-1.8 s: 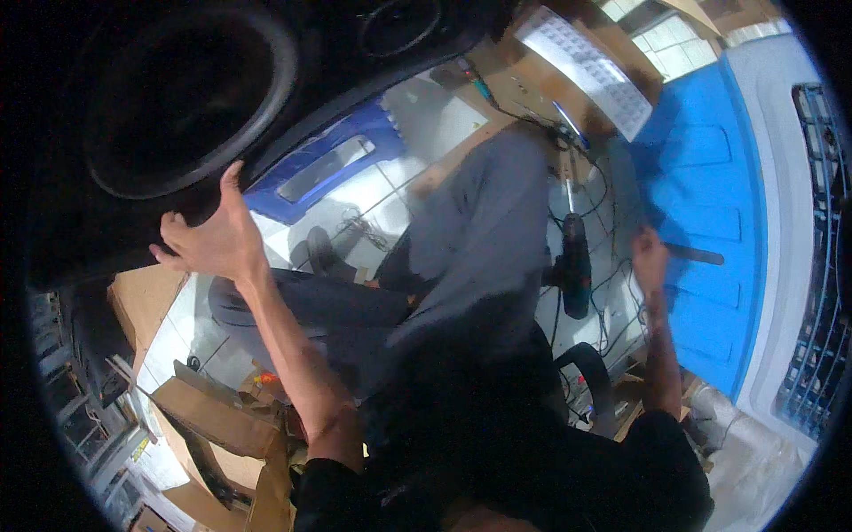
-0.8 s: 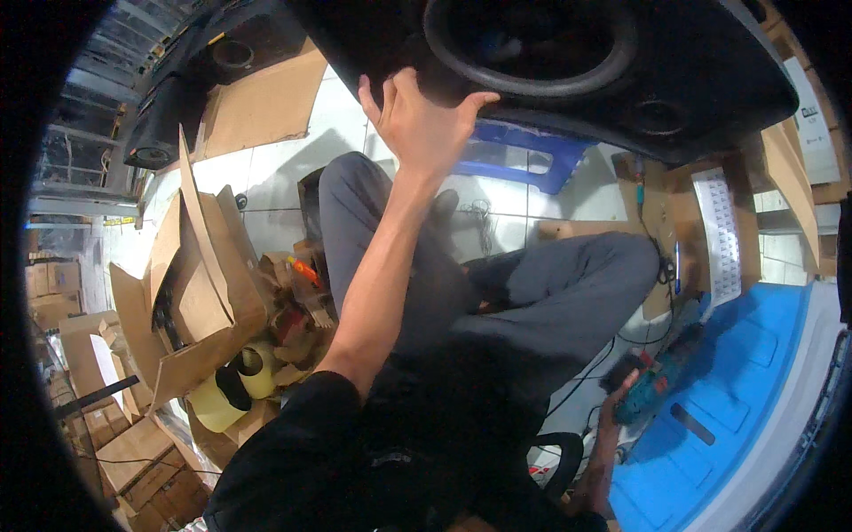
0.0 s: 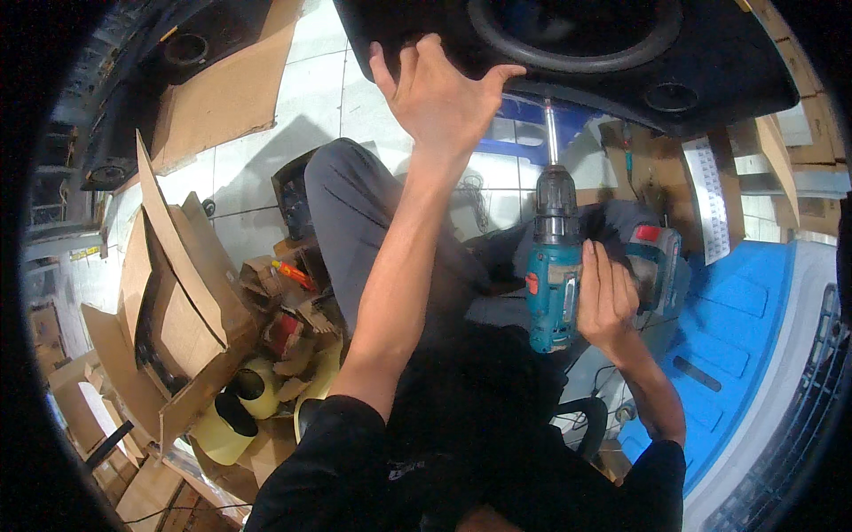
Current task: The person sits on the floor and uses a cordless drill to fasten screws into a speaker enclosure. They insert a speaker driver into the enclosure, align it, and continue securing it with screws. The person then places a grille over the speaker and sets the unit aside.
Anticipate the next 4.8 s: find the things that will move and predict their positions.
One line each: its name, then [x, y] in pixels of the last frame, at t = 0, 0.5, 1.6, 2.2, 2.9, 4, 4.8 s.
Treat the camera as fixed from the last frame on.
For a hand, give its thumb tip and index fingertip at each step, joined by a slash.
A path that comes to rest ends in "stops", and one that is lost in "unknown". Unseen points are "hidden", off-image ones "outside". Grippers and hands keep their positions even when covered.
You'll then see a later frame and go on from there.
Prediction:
teal cordless drill: [562, 261] [557, 247] [551, 237] [553, 236] [552, 238] [557, 222] [591, 313]
left hand: [518, 71]/[437, 41] [518, 72]/[440, 43] [516, 72]/[441, 43] [518, 72]/[441, 45] [519, 77]/[441, 50] [520, 73]/[441, 45] [467, 159]/[448, 124]
right hand: [586, 267]/[590, 242] [583, 255]/[587, 226] [570, 251]/[582, 219] [574, 247]/[579, 217] [575, 245]/[579, 219] [583, 233]/[580, 199] [603, 316]/[608, 295]

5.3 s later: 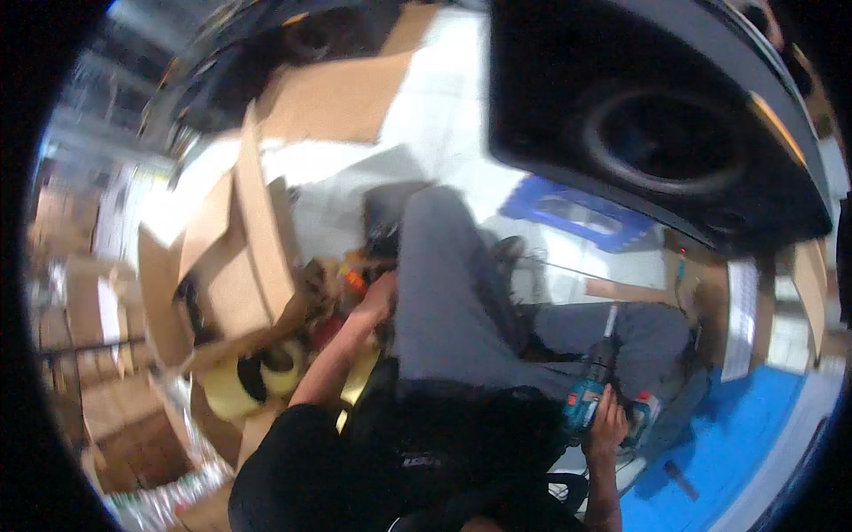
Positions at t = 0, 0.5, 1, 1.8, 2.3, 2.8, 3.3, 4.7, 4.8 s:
teal cordless drill: [594, 388] [582, 392] [582, 388] [606, 395] [694, 400] [676, 391] [671, 393] [619, 404] [622, 404]
left hand: [401, 273]/[412, 277] [386, 281]/[399, 286] [383, 274]/[395, 279] [386, 290]/[390, 280] [402, 290]/[406, 285] [392, 286]/[397, 282] [386, 271]/[391, 275] [392, 268]/[403, 272] [391, 269]/[399, 272]
right hand: [601, 406]/[609, 387] [591, 404]/[599, 386] [588, 401]/[597, 386] [606, 414]/[619, 390] [671, 408]/[692, 388] [647, 405]/[662, 386] [641, 407]/[655, 388] [617, 419]/[605, 404] [625, 421]/[610, 403]

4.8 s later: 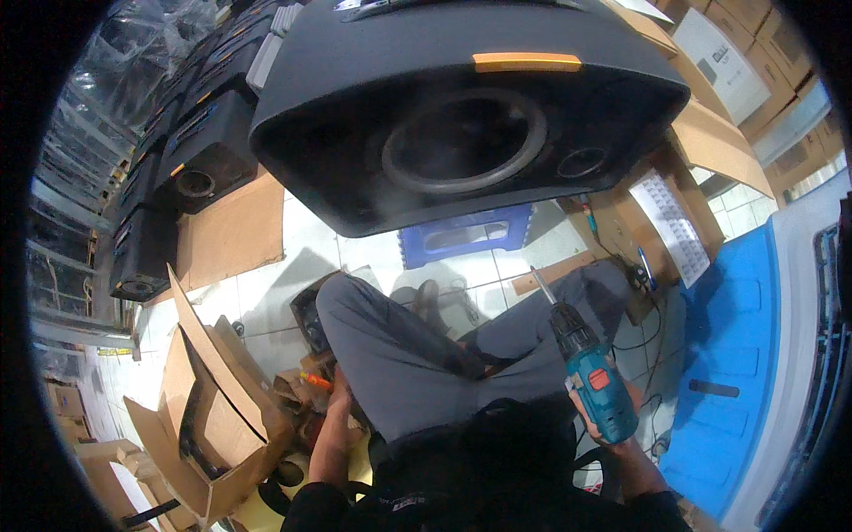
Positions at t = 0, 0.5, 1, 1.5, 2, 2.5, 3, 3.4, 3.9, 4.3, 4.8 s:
teal cordless drill: [591, 367] [604, 362] [605, 360] [603, 360] [577, 382] [559, 391] [552, 397] [547, 399] [563, 378] [566, 329] [571, 312]
small black screw: hidden hidden hidden hidden hidden [406, 310] [406, 321] [410, 327] [488, 131] [482, 88] [481, 85]
left hand: [345, 358]/[354, 358] [337, 377]/[339, 365] [345, 375]/[351, 368] [327, 373]/[329, 369] [356, 309]/[369, 304] [392, 305]/[404, 303] [386, 314]/[404, 319] [400, 317]/[413, 321] [458, 127]/[497, 126] [462, 88]/[493, 83] [457, 88]/[488, 88]
right hand: [602, 380]/[581, 372] [577, 398]/[594, 382] [578, 399]/[593, 390] [571, 400]/[591, 378] [555, 412]/[571, 382] [551, 419]/[559, 391] [553, 420]/[552, 397] [542, 409]/[532, 397] [543, 383]/[558, 334] [553, 345]/[571, 303] [536, 332]/[565, 298]

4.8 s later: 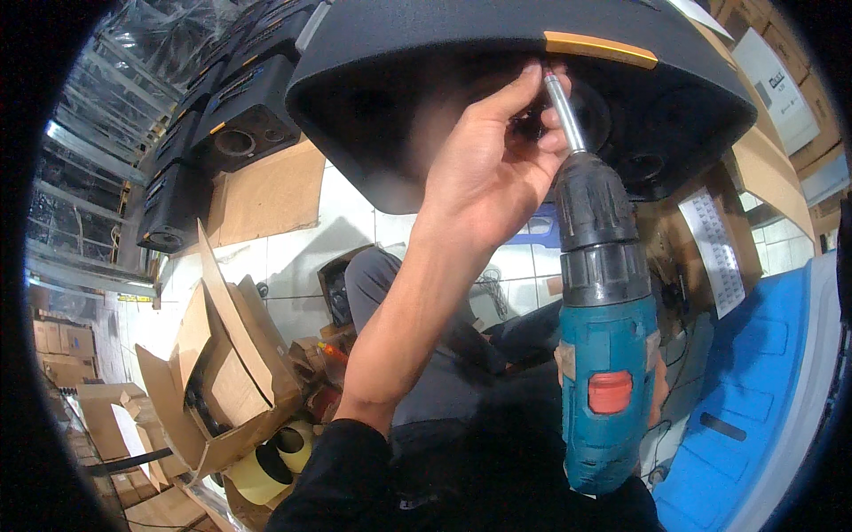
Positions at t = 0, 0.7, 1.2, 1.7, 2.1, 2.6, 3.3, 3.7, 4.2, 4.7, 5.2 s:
teal cordless drill: [607, 326] [619, 306] [635, 296] [631, 285] [633, 265] [625, 283] [584, 393] [601, 402] [579, 410] [578, 409] [585, 405]
left hand: [520, 67]/[553, 72] [476, 53]/[456, 11] [467, 56]/[465, 25] [467, 55]/[465, 22] [468, 57]/[466, 24] [437, 138]/[423, 118] [485, 280]/[493, 279] [490, 246]/[510, 251] [480, 246]/[498, 247] [489, 252]/[495, 245] [500, 252]/[503, 243]
right hand: [568, 341]/[604, 309] [572, 348]/[614, 329] [568, 351]/[615, 329] [582, 342]/[625, 325] [579, 324]/[630, 290] [584, 337]/[633, 292] [616, 413]/[578, 408] [628, 414]/[594, 429] [626, 423]/[559, 436] [630, 427]/[561, 429] [633, 431]/[589, 427]

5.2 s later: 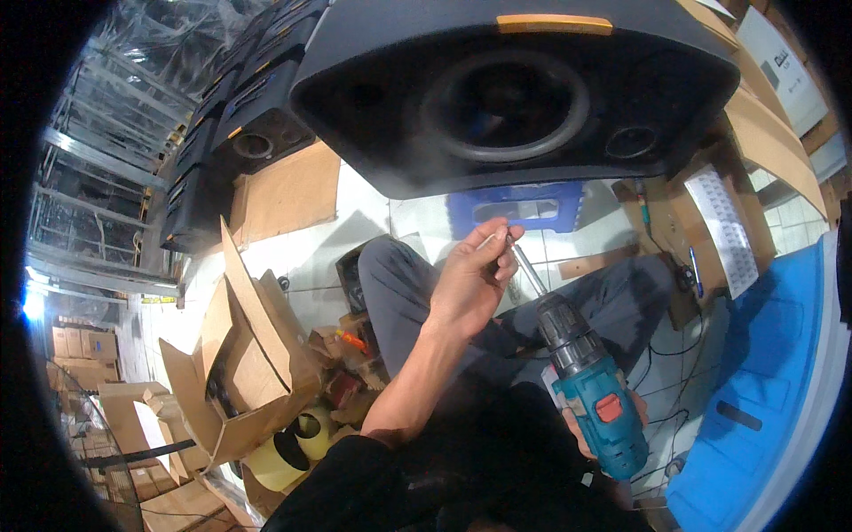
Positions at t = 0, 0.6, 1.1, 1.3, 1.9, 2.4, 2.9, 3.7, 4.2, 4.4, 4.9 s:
teal cordless drill: [587, 380] [591, 380] [618, 304] [624, 283] [633, 270] [639, 262] [641, 260] [635, 243] [624, 321] [609, 359] [581, 377]
small black screw: [507, 231] [516, 219] [587, 90] [585, 76] [576, 73] [579, 71] [582, 67] [584, 67] hidden hidden hidden
left hand: [499, 229]/[503, 222] [507, 222]/[519, 211] [578, 91]/[598, 99] [573, 72]/[594, 83] [565, 82]/[588, 107] [488, 43]/[473, 7] [493, 38]/[491, 5] [494, 38]/[490, 5] [491, 160]/[482, 151] [514, 239]/[518, 248] [520, 260]/[527, 256]
right hand: [637, 409]/[590, 403] [585, 414]/[576, 383] [592, 322]/[627, 295] [609, 297]/[651, 261] [613, 306]/[649, 255] [608, 308]/[645, 264] [602, 307]/[639, 272] [604, 292]/[649, 245] [620, 328]/[653, 292] [615, 370]/[631, 340] [587, 394]/[604, 360]

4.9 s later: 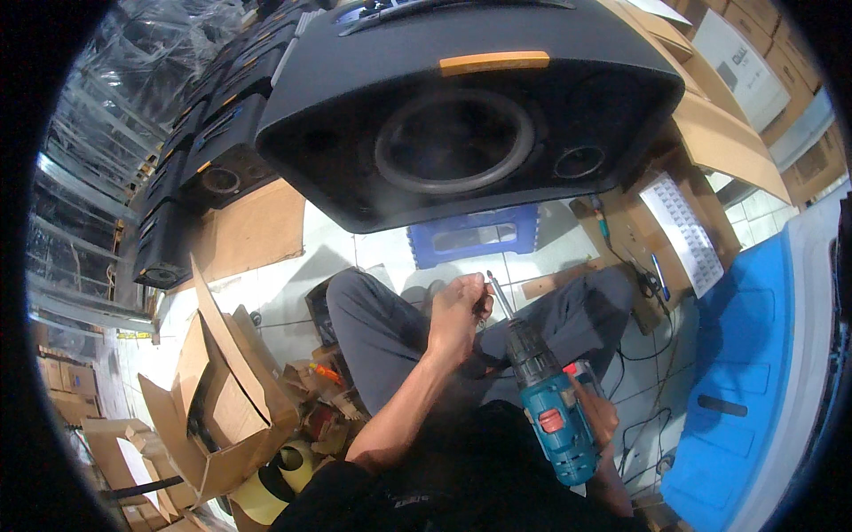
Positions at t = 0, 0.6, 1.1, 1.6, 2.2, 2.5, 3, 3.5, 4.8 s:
teal cordless drill: [549, 390] [548, 391] [552, 392] [554, 391] [574, 307] [574, 297] [577, 293] [579, 289] [576, 282]
small black screw: [485, 285] [483, 268] [483, 266] [487, 263] [542, 153] [540, 145] [539, 143] [542, 145] hidden
left hand: [480, 284]/[487, 280] [474, 261]/[486, 266] [473, 255]/[488, 263] [476, 253]/[493, 259] [537, 152]/[552, 156] [532, 144]/[549, 148] [519, 158]/[533, 178] [439, 81]/[425, 50] [434, 97]/[412, 58]
right hand: [557, 405]/[569, 372] [560, 405]/[568, 374] [552, 412]/[569, 372] [563, 403]/[572, 370] [590, 323]/[604, 294] [581, 312]/[601, 280] [573, 316]/[604, 276] [563, 315]/[597, 278] [573, 315]/[602, 274]

